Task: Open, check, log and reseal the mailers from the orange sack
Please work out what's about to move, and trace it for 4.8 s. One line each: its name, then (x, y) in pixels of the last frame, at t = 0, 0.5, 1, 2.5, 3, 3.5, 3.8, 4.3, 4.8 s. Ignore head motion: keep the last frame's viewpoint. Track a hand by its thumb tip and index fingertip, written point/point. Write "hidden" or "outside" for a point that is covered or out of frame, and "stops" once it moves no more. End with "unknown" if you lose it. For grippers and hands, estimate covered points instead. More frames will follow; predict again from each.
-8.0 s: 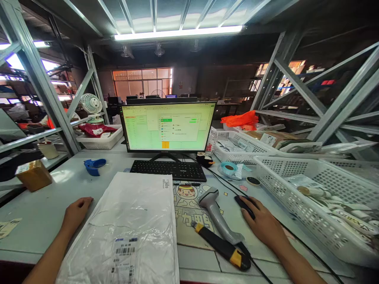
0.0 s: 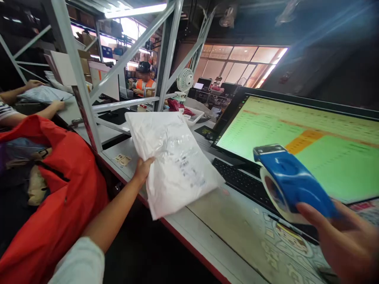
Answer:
white plastic mailer: (172, 160) (176, 147) hidden (170, 139) stops
small yellow-taped cardboard box: (137, 131) (137, 131) (137, 131) (137, 131) (130, 133) (166, 170) (231, 236) (244, 243) (242, 241)
left hand: (155, 157)/(152, 153) (170, 148)/(169, 150) unknown

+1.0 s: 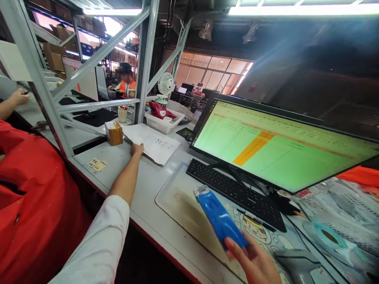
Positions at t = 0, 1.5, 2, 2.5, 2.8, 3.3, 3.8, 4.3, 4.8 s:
black and yellow utility knife: hidden hidden outside outside outside outside outside (253, 226) (249, 240)
small yellow-taped cardboard box: (114, 133) (114, 133) (106, 136) (143, 173) (203, 233) (213, 238) (213, 236) (216, 239) (216, 239)

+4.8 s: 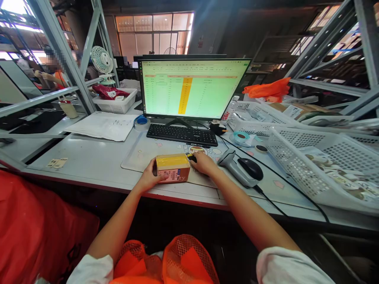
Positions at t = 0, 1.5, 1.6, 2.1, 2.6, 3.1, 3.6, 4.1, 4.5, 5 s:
grey barcode scanner: (235, 167) (235, 167) (235, 167) (229, 162) (209, 212) (231, 166) (237, 169) stops
black and yellow utility knife: (192, 158) (187, 150) stops

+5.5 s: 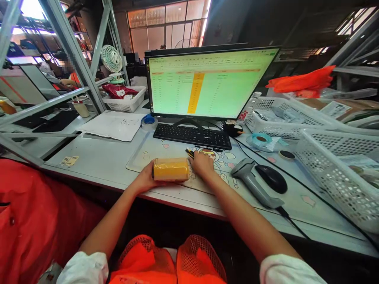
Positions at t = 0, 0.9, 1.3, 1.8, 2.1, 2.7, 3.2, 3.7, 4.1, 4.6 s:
black and yellow utility knife: (191, 154) (198, 172) (200, 180) (204, 172) (184, 160) (179, 162) (175, 159) (176, 167) (209, 180) (210, 188)
small yellow-taped cardboard box: (171, 170) (171, 170) (171, 170) (163, 161) (168, 160) (170, 162) (164, 170) (161, 171) (162, 169) (165, 168)
left hand: (166, 185)/(162, 162) (168, 183)/(162, 163) (166, 182)/(162, 163) (161, 167)/(158, 146) (167, 168)/(161, 147) (171, 169)/(164, 150) (161, 179)/(154, 154) (156, 182)/(153, 156) (155, 179)/(147, 154) (163, 177)/(161, 167)
right hand: (191, 157)/(195, 155) (196, 167)/(201, 178) (198, 176)/(204, 186) (199, 171)/(198, 166) (184, 162)/(178, 148) (189, 172)/(179, 157) (183, 163)/(168, 155) (185, 168)/(171, 166) (207, 179)/(201, 173) (184, 164)/(181, 157)

